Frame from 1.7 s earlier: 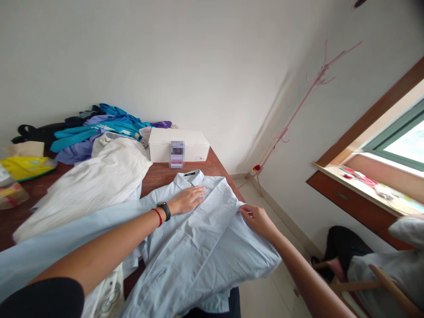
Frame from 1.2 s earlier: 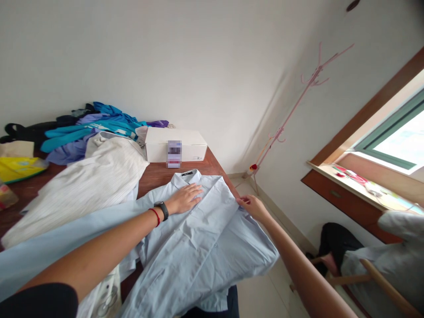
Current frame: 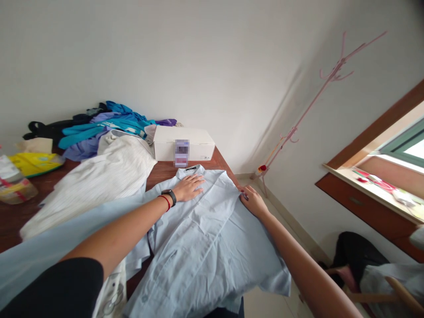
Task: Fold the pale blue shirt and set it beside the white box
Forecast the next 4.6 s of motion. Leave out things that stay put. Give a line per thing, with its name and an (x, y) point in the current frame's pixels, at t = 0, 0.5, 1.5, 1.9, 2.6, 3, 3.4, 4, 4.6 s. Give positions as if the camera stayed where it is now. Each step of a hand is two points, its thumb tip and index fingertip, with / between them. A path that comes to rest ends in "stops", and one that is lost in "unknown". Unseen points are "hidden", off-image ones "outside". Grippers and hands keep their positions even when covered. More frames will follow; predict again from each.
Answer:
pale blue shirt: (202, 231) (203, 232) (205, 232) (204, 234) (205, 225) (200, 223) stops
left hand: (203, 190)/(205, 182) (203, 190)/(205, 182) (210, 201)/(211, 188) (207, 245)/(213, 221) (209, 249)/(213, 224) (212, 269)/(220, 236) (211, 264)/(218, 232) (208, 244)/(203, 216) (208, 248)/(204, 217)
right hand: (242, 197)/(237, 190) (245, 199)/(232, 190) (221, 201)/(220, 192) (213, 182)/(215, 176) (214, 177)/(215, 171) (232, 178)/(230, 175) (243, 194)/(237, 187) (228, 185)/(227, 181) (218, 176)/(220, 170)

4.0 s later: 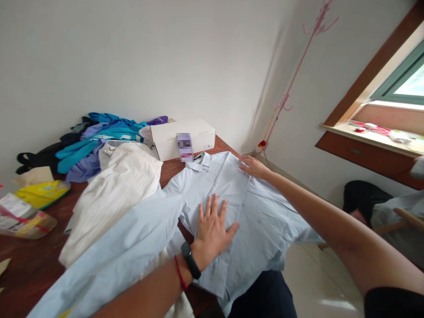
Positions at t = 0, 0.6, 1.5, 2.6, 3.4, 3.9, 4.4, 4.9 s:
left hand: (239, 223)/(225, 201) (240, 226)/(226, 201) (252, 254)/(249, 222) (251, 251)/(250, 222) (251, 250)/(250, 222) (251, 252)/(250, 222) (252, 251)/(249, 221) (251, 248)/(248, 221)
right hand: (239, 167)/(237, 163) (226, 161)/(226, 155) unknown

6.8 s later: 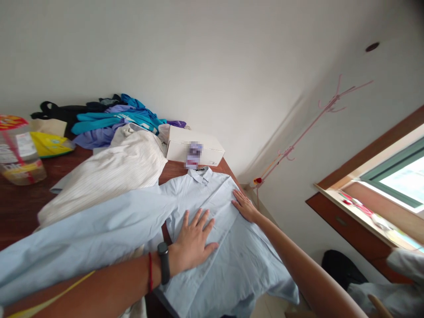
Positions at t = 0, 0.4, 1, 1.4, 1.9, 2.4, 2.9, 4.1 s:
right hand: (232, 200)/(232, 191) (233, 195)/(235, 187) (232, 191)/(236, 185) (225, 188)/(229, 180) (224, 180)/(228, 175) (226, 176)/(233, 171) (223, 185)/(225, 179) (214, 189)/(211, 194)

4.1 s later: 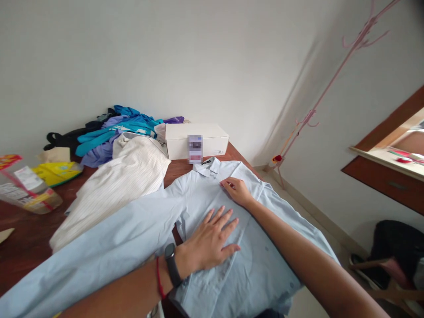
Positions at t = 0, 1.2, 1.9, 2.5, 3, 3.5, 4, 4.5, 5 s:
right hand: (222, 182)/(221, 187) (227, 180)/(224, 186) (227, 179)/(224, 186) (228, 178)/(223, 180) (233, 182)/(223, 176) (233, 183)/(223, 174) (233, 183)/(223, 179) (233, 186)/(224, 185) (232, 186)/(223, 184)

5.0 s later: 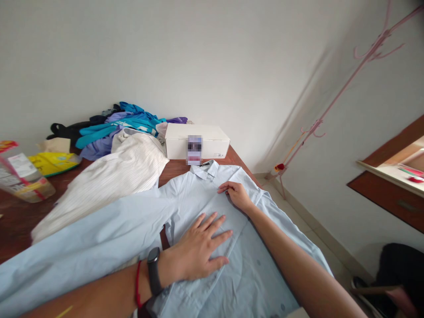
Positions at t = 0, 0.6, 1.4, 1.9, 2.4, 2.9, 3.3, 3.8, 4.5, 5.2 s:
right hand: (228, 191)/(219, 189) (214, 202)/(208, 190) (219, 195)/(223, 182) (221, 193)/(225, 181) (234, 186)/(242, 178) (274, 165)/(267, 164) (272, 201)/(265, 203) (258, 200)/(256, 194) (256, 195)/(255, 191) (265, 194)/(264, 197)

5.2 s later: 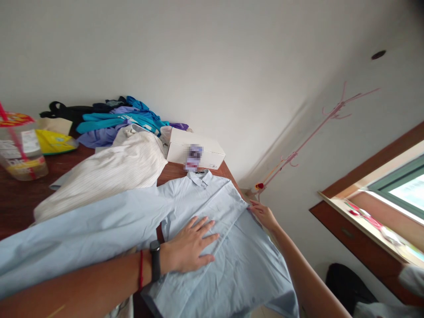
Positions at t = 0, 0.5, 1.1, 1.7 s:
right hand: (249, 206)/(247, 209) (214, 197)/(211, 203) stops

